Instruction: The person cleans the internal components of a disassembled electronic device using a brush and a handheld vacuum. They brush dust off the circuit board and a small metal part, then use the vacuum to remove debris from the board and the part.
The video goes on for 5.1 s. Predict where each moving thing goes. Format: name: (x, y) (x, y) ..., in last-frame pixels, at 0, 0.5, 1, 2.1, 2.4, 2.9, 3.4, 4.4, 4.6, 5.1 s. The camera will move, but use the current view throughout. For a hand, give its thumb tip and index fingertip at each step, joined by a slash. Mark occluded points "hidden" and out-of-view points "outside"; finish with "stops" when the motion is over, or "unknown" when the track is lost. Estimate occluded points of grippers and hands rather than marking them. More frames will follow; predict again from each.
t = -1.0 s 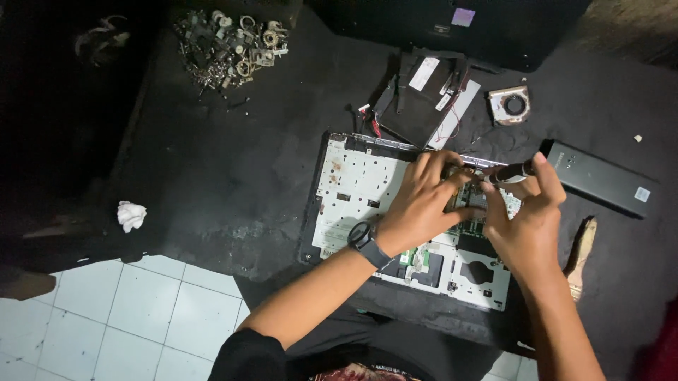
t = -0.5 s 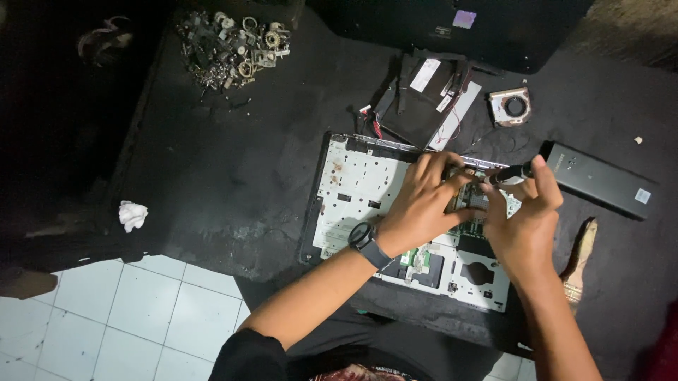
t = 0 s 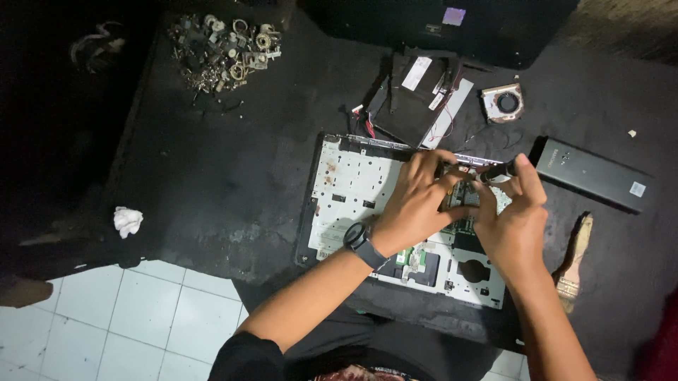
black and silver screwdriver: (497, 173) (496, 172) (505, 173) outside (462, 379) (462, 375) (463, 375) (526, 378) (624, 309) (614, 291)
left hand: (474, 213)/(460, 186) (473, 213)/(459, 187) (474, 217)/(466, 181) (486, 211)/(480, 192) (483, 191)/(481, 182) (305, 299)/(308, 307) (276, 310)/(260, 308) (278, 311)/(268, 310) (279, 317)/(269, 315) (282, 316)/(273, 315)
right hand: (482, 191)/(529, 166) (481, 189)/(527, 164) (486, 193)/(535, 169) (452, 366)/(438, 355) (450, 366)/(437, 353) (451, 363)/(436, 349) (451, 362)/(436, 348) (523, 380)/(510, 349) (602, 303)/(630, 286) (555, 252)/(608, 264)

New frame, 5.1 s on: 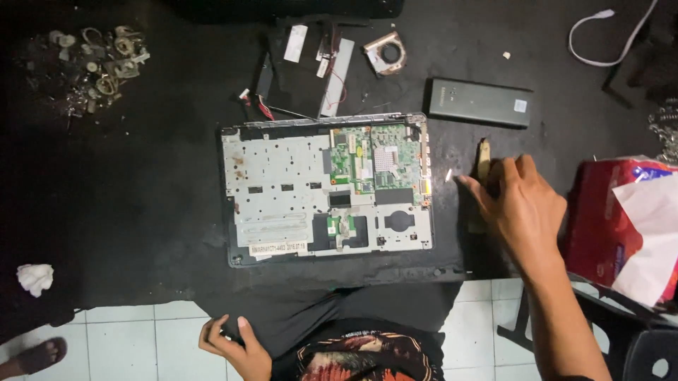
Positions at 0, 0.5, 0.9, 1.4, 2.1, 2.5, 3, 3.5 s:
black and silver screwdriver: (511, 201) (500, 190) (490, 180) (490, 180) (490, 180) (490, 180) (490, 180) hidden
wooden-handled paintbrush: (483, 173) (478, 167) (385, 172) (344, 149) (387, 144) (401, 179) (432, 136) (437, 164)
left hand: (239, 319)/(231, 320) (242, 310)/(234, 313) (240, 312)/(232, 313) (238, 315)/(229, 316) (238, 310)/(229, 314) (188, 271)/(193, 269) (358, 200)/(359, 145) (367, 191)/(370, 149)
right hand: (461, 182)/(505, 179) (464, 181)/(490, 185) (396, 172)/(390, 174) (344, 154)/(346, 157) (393, 154)/(388, 158) (402, 183)/(400, 190) (428, 156)/(429, 151) (435, 164)/(434, 162)

